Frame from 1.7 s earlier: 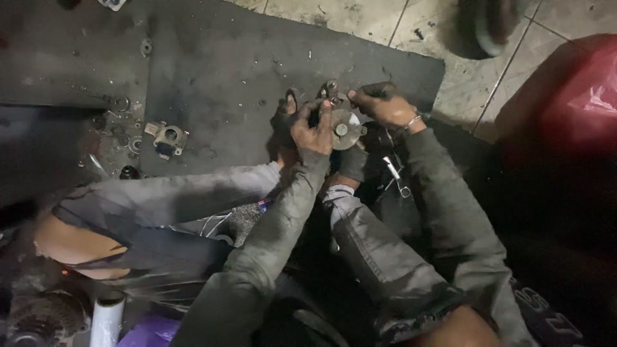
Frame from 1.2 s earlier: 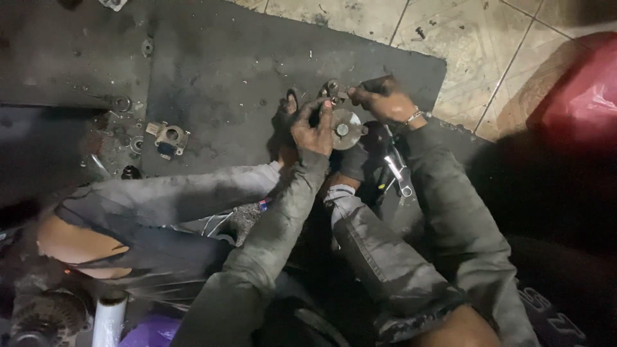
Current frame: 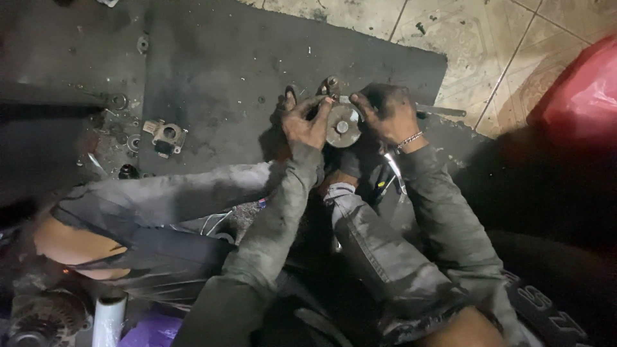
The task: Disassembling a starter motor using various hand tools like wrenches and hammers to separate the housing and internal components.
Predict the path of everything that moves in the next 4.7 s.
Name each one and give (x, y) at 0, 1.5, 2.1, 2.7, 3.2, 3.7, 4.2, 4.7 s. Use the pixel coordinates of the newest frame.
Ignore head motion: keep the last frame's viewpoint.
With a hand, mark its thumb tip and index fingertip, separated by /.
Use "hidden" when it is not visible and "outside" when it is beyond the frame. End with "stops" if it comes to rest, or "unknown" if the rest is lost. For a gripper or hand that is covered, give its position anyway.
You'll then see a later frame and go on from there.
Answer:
starter motor: (337, 115) (336, 114) (336, 116) (376, 96) (374, 95) (372, 94) (377, 117) (378, 117)
hacksaw blade: (413, 108) (380, 103) (390, 119) (400, 135) (371, 122) (377, 111) (382, 147) (377, 139)
left hand: (331, 98)/(321, 98) (325, 101)/(323, 98) (331, 133)/(347, 68) (384, 105)/(357, 88) (377, 109)/(355, 84) (367, 113)/(353, 85) (363, 135)/(350, 101) (356, 141)/(352, 110)
right hand: (351, 103)/(364, 87) (353, 105)/(360, 104) (328, 147)/(365, 107) (401, 113)/(413, 100) (382, 128)/(380, 116) (377, 132)/(376, 127) (385, 143)/(387, 153) (378, 145)/(374, 148)

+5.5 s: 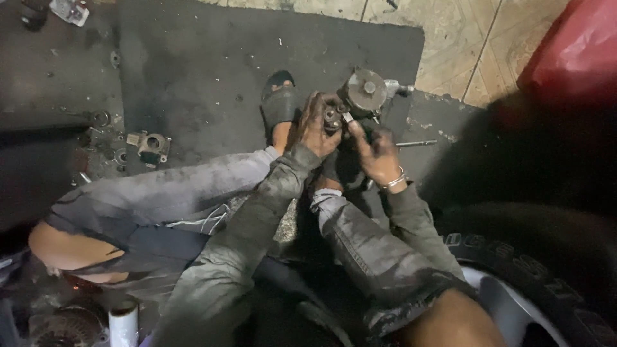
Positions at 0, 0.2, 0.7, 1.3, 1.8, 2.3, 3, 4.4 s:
hacksaw blade: (349, 120) (347, 118) (348, 122) (355, 119) (349, 121) (347, 125) (358, 124) (362, 126)
left hand: (341, 125)/(337, 98) (343, 126)/(336, 99) (342, 127)/(335, 102) (343, 127)/(339, 99) (341, 127)/(337, 99) (350, 128)/(334, 93) stops
right hand: (350, 123)/(354, 146) (351, 131)/(359, 146) (348, 121)/(349, 134) (351, 116)/(360, 133) (348, 124)/(347, 138) (348, 127)/(348, 141) (360, 126)/(359, 140) (360, 128)/(361, 143)

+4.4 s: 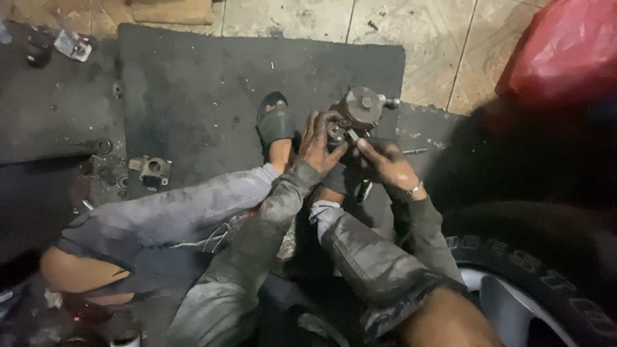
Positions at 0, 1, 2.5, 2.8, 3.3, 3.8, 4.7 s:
left hand: (345, 140)/(338, 113) (343, 142)/(344, 112) (338, 113)/(345, 108) (339, 114)/(346, 109) (339, 110)/(345, 105) (333, 121)/(341, 107) (339, 145)/(340, 112)
right hand: (352, 138)/(354, 153) (356, 130)/(360, 147) (356, 151)/(354, 139) (348, 132)/(351, 145) (358, 138)/(350, 147) (365, 148)/(355, 136) (353, 136)/(362, 138)

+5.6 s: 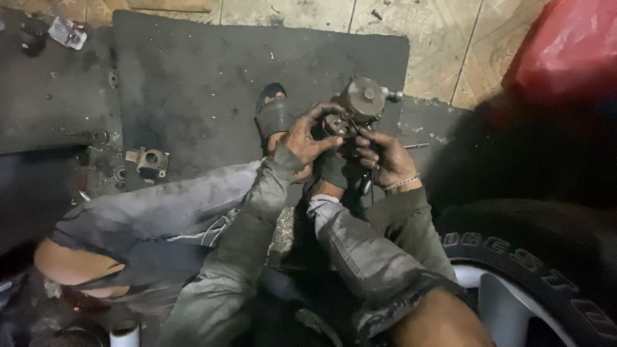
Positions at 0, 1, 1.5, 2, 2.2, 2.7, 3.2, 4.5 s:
hacksaw blade: (356, 127) (349, 131) (348, 127) (347, 130) (345, 133) (347, 128) stops
right hand: (360, 131)/(359, 132) (352, 138)/(351, 144) (350, 131)/(351, 135) (347, 138)/(351, 144) (348, 140)/(351, 148) (349, 133)/(348, 139) (345, 139)/(351, 135) (350, 136)/(347, 133)

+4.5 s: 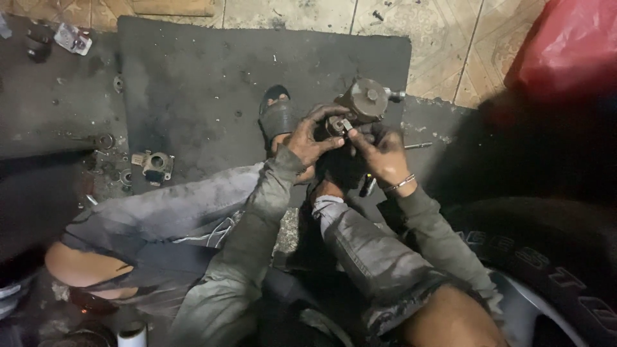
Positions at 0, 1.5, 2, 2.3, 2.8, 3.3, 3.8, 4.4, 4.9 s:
right hand: (353, 138)/(350, 135) (360, 126)/(360, 131) (357, 130)/(357, 146) (351, 134)/(351, 142) (352, 127)/(352, 139) (346, 130)/(353, 142) (352, 124)/(351, 141) (355, 129)/(357, 139) (359, 129)/(359, 142)

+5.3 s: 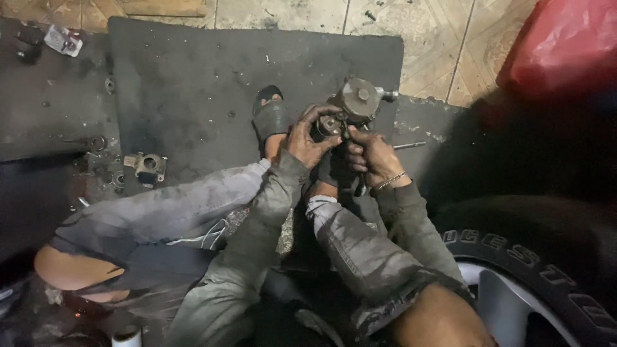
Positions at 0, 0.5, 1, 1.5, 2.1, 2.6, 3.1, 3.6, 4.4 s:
starter motor: (349, 108) (349, 109) (348, 107) (346, 108) (345, 108) (344, 107) (343, 106) (342, 106) (339, 116)
hacksaw blade: (347, 126) (350, 126) (348, 123) (343, 123) (343, 124) (342, 124) (342, 123) (341, 123) (396, 113)
left hand: (343, 134)/(337, 106) (343, 138)/(338, 109) (343, 136)/(340, 108) (341, 138)/(338, 107) (340, 136)/(336, 106) (342, 138)/(335, 107) (339, 135)/(334, 107) (339, 134)/(333, 106) (338, 127)/(324, 99)
right hand: (348, 128)/(347, 136) (351, 127)/(352, 136) (348, 123)/(347, 136) (347, 130)/(347, 133) (346, 125)/(343, 136) (343, 127)/(341, 136) (345, 128)/(345, 130) (345, 127)/(346, 131) (397, 113)/(401, 115)

